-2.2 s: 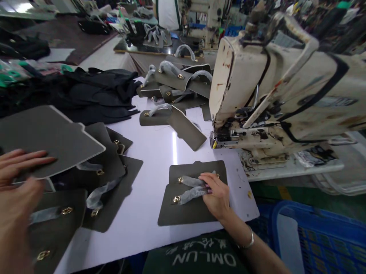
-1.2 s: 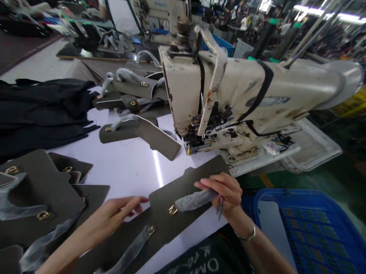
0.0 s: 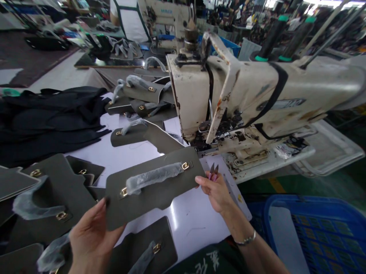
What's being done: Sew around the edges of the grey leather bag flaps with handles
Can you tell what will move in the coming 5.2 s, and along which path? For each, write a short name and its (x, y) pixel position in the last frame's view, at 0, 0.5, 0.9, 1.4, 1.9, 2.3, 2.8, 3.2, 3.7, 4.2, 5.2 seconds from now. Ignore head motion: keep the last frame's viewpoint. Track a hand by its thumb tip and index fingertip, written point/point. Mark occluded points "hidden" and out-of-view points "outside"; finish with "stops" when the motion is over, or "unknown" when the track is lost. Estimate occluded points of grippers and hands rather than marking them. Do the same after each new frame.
grey leather flap with wrapped handle: (154, 185) (146, 222) (149, 166) (160, 150) (166, 143) (170, 139) (169, 137) (169, 137) (170, 138) (165, 137) (149, 149)
pink thread snips: (213, 174) (206, 182) (201, 176) (207, 174) (205, 159) (205, 159) (204, 159) (204, 160) (198, 161) (197, 159) (201, 159)
right hand: (196, 178)/(202, 183) (190, 195)/(188, 194) (185, 174)/(183, 172) (186, 176)/(185, 177) (190, 156)/(187, 166) (192, 150)/(188, 160) (192, 148)/(186, 158) (192, 149)/(186, 158) (189, 151)/(186, 164) (188, 149)/(184, 158) (190, 151)/(190, 159)

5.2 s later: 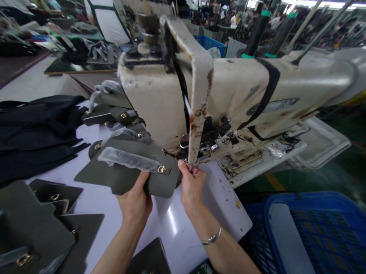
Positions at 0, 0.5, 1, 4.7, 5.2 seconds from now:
grey leather flap with wrapped handle: (130, 166) (142, 194) (152, 192) (167, 180) (167, 180)
pink thread snips: (193, 169) (198, 173) (200, 168) hidden (215, 179)
left hand: (150, 168)/(137, 162) (165, 195)/(161, 190) (188, 206)/(192, 209) (151, 117)/(158, 116) (179, 218)/(179, 221)
right hand: (180, 162)/(181, 171) (185, 169)/(187, 180) (186, 165)/(190, 174) unknown

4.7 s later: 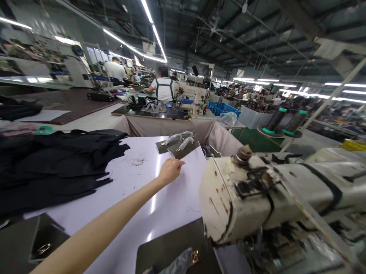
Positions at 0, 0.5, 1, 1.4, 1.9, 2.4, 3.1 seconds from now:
pink thread snips: hidden outside (239, 262) (244, 263) (238, 255) (245, 262) outside
left hand: (179, 165)/(185, 165) outside outside outside outside outside outside

